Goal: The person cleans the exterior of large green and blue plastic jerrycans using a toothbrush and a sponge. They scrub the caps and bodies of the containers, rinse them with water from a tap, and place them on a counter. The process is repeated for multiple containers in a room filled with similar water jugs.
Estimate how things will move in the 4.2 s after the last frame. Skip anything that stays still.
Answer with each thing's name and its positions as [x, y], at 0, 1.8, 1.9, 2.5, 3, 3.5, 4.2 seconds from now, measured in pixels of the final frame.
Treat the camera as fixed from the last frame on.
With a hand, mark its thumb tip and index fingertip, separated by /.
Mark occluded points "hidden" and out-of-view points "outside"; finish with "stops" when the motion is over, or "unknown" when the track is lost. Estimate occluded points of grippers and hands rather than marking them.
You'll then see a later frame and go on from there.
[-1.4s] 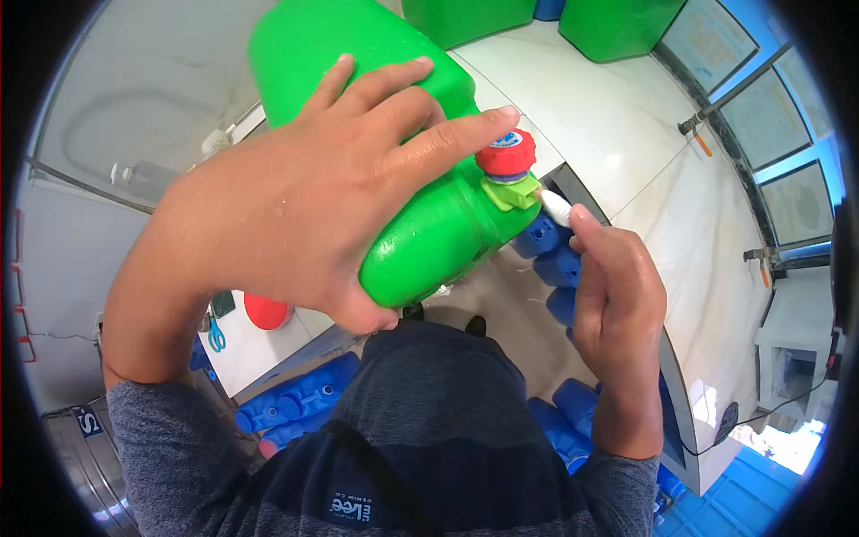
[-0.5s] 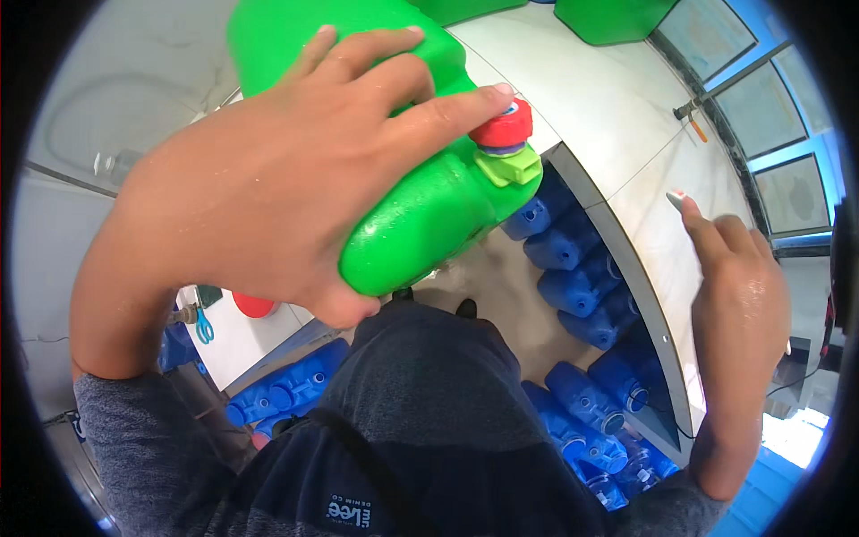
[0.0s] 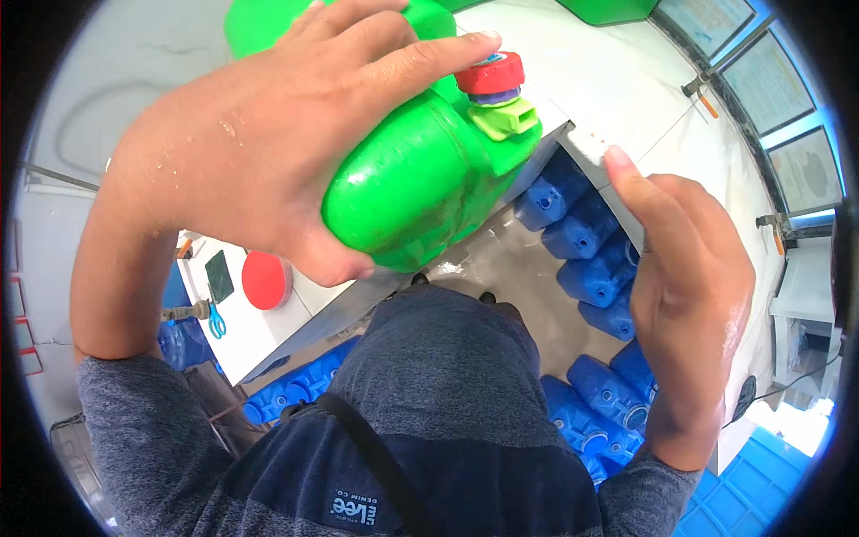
green jerrycan with stained base: [403, 141] [320, 70] [320, 69] [317, 62] [313, 54] stops
red and white toothbrush: [601, 152] [272, 5] [273, 0] outside outside outside outside
left hand: [345, 226]/[477, 47] [326, 68]/[293, 49] [324, 65]/[292, 48] [326, 57]/[288, 38] [316, 45]/[280, 28] stops
right hand: [668, 230]/[626, 169] [267, 11]/[273, 11] [268, 10]/[273, 10] outside outside outside outside

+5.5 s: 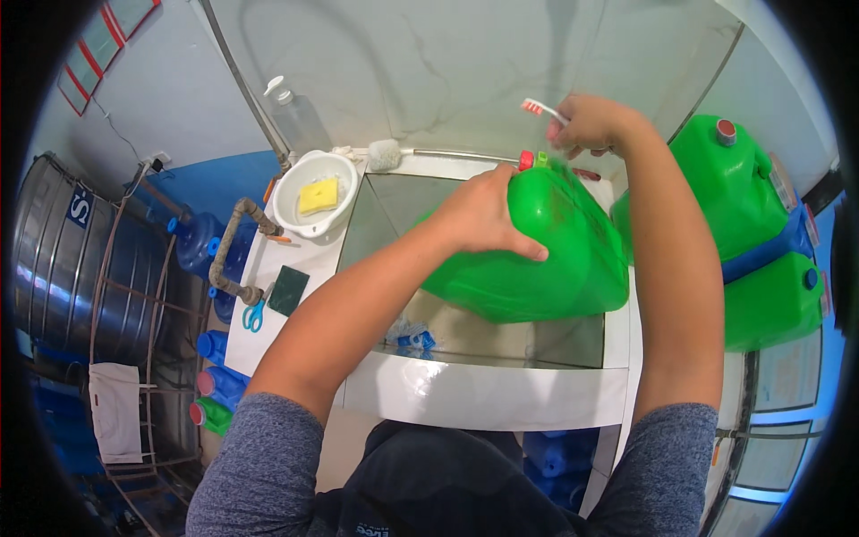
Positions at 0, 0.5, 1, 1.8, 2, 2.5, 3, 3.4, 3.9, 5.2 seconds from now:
green jerrycan with stained base: [534, 255] [546, 246] [527, 283] [514, 307] [513, 310] [510, 313] [512, 310] [514, 317] [514, 266] [698, 268]
red and white toothbrush: [566, 122] [592, 113] [529, 172] [507, 188] [527, 183] [492, 214] [492, 223] [474, 243] [679, 278] [661, 369]
left hand: [540, 256]/[520, 180] [550, 247]/[527, 173] [513, 314]/[517, 229] [466, 362]/[482, 275] [455, 374]/[474, 286] [456, 379]/[473, 292] [452, 381]/[471, 299] [449, 373]/[468, 297] [429, 307]/[428, 200] [622, 360]/[674, 311]
right hand: [567, 140]/[563, 134] [582, 128]/[585, 130] [518, 203]/[525, 187] [502, 226]/[512, 191] [511, 207]/[519, 199] [490, 221]/[500, 220] [490, 238]/[506, 241] [468, 273]/[487, 269] [660, 283]/[656, 281] [681, 354]/[685, 343]

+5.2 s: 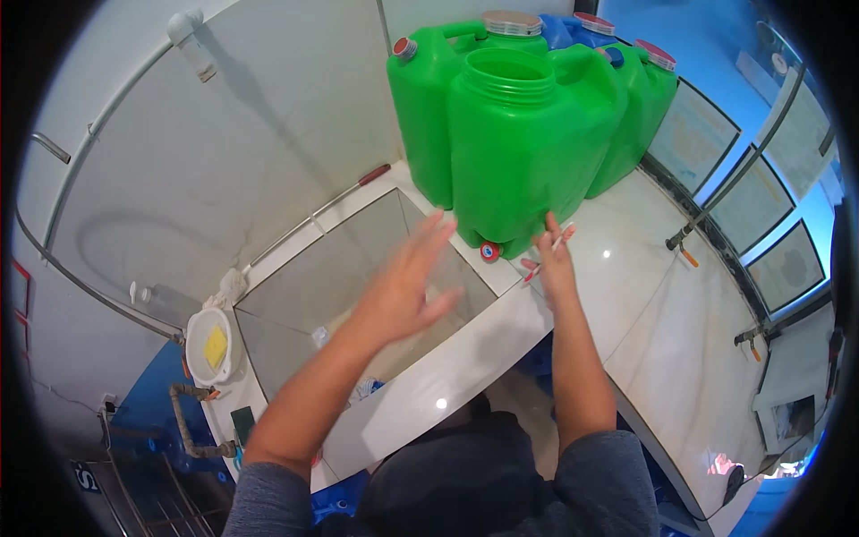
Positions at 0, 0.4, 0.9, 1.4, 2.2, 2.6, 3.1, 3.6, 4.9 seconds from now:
green jerrycan with stained base: [530, 150] [538, 150] [384, 193] [263, 280] [545, 224] [511, 185] [535, 152] stops
red and white toothbrush: [548, 254] [553, 276] [549, 243] [377, 288] [593, 389] [529, 316] [555, 239] hidden [266, 494]
large red screw lid: [294, 439] [294, 439] [294, 439] [294, 439] hidden hidden [301, 445] [345, 349] [262, 145]
left hand: [460, 287]/[456, 218] [487, 163]/[488, 101] [229, 336]/[251, 298] [282, 348]/[298, 329] [470, 64]/[437, 26] [466, 285]/[421, 209] [319, 468]/[280, 417] [350, 373]/[294, 331] [233, 461]/[249, 464]
right hand: [547, 228]/[553, 215] [550, 254]/[548, 246] [571, 210]/[547, 190] [317, 309]/[291, 229] [610, 342]/[594, 322] [526, 292]/[547, 270] [545, 226]/[564, 215] [347, 346]/[346, 334] [270, 142]/[262, 125]

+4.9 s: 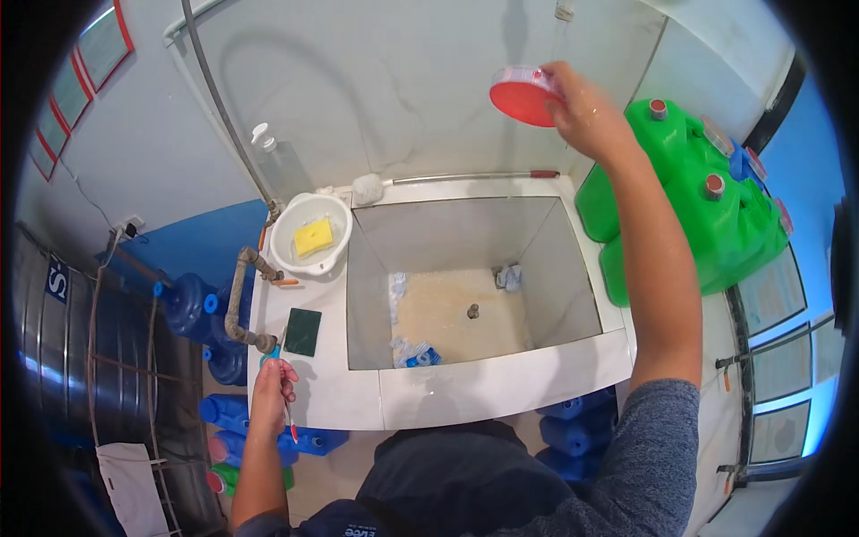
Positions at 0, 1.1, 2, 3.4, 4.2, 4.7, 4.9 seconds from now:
red and white toothbrush: [289, 409] [403, 444] hidden [245, 476] [237, 469] [435, 480] [538, 469]
large red screw lid: [528, 97] [760, 203] stops
green jerrycan with sealed red lid: [225, 479] [225, 479] [225, 479] [242, 490] [237, 506] [257, 506] [371, 481]
small plastic tap seal: hidden hidden hidden hidden outside [178, 490] [192, 424]
left hand: [271, 359]/[287, 370] [390, 382]/[401, 395] [380, 500]/[378, 488] outside outside [186, 536]/[171, 534] [201, 503]/[181, 500]
right hand: [550, 103]/[547, 84] [768, 170]/[780, 157] [675, 194]/[654, 155] [244, 484]/[248, 477] [219, 464]/[233, 469] [418, 470]/[416, 446] [538, 451]/[541, 426]

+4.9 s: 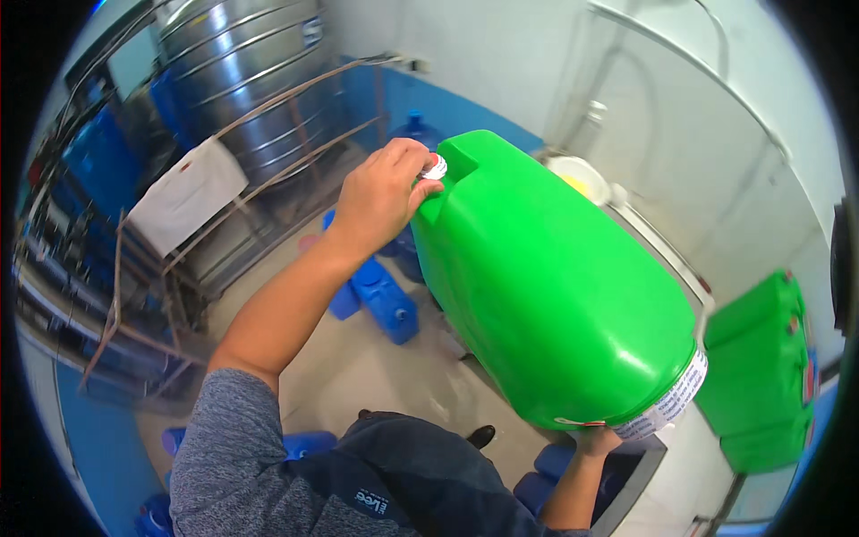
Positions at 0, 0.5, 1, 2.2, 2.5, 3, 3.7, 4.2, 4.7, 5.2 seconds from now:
red and white toothbrush: [588, 424] [653, 454] [659, 432] [666, 424] [676, 431] [675, 435] [656, 450] [660, 453] [655, 456] [659, 450]
green jerrycan with sealed red lid: [557, 289] [674, 333] [692, 323] [690, 304] [702, 310] [706, 306] [705, 318] stops
small plastic tap seal: [435, 168] [617, 205] [651, 223] [635, 226] [628, 240] hidden hidden hidden hidden hidden
left hand: [433, 184]/[429, 164] [641, 221]/[640, 212] [662, 228]/[661, 221] [649, 214]/[650, 220] [643, 243]/[630, 240] [663, 230]/[666, 227] [652, 231]/[658, 226] [652, 241]/[659, 232] [647, 237]/[650, 233] [647, 241]/[647, 233]
right hand: [606, 402]/[617, 388] [662, 432]/[648, 417] [672, 413]/[660, 402] [683, 415]/[673, 408] [692, 418]/[681, 409] [689, 422]/[675, 415] [681, 437]/[677, 431] [674, 436]/[680, 432] [679, 441]/[680, 435] [685, 435]/[687, 427]

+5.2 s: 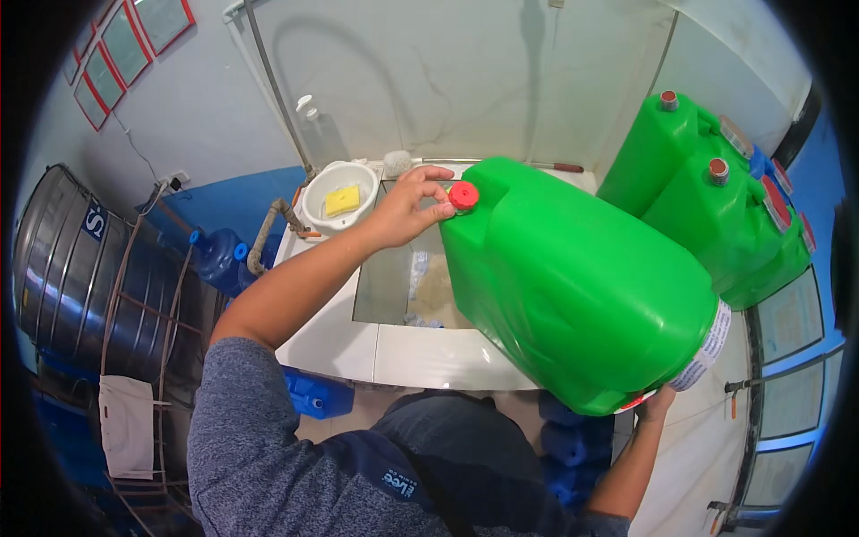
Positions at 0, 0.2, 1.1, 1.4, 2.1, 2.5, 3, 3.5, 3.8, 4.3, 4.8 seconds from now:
red and white toothbrush: [639, 400] [644, 400] [640, 404] [632, 406] [768, 328] [599, 255] [576, 248] [592, 242] [574, 260] [665, 390] [648, 378]
green jerrycan with sealed red lid: [580, 285] [584, 284] [584, 287] [580, 290] [591, 302] [555, 308] [543, 299] [537, 292] [553, 279] [596, 273] [595, 278]
left hand: [450, 219]/[445, 209] [452, 226]/[443, 203] [411, 178]/[418, 169] [462, 225]/[486, 207] [499, 328]/[491, 250] [506, 337]/[483, 241] [507, 339]/[479, 243] [506, 326]/[473, 247] [511, 317]/[476, 228] [530, 167]/[532, 145] [565, 164]/[525, 156]
right hand: [662, 368]/[661, 352] [664, 371]/[659, 358] [667, 371]/[648, 374] [665, 368]/[655, 362] [745, 347]/[745, 330] [560, 256]/[577, 252] [545, 249]/[557, 253] [527, 265]/[538, 270] [522, 264]/[536, 273] [677, 388]/[682, 377] [629, 363]/[642, 359]

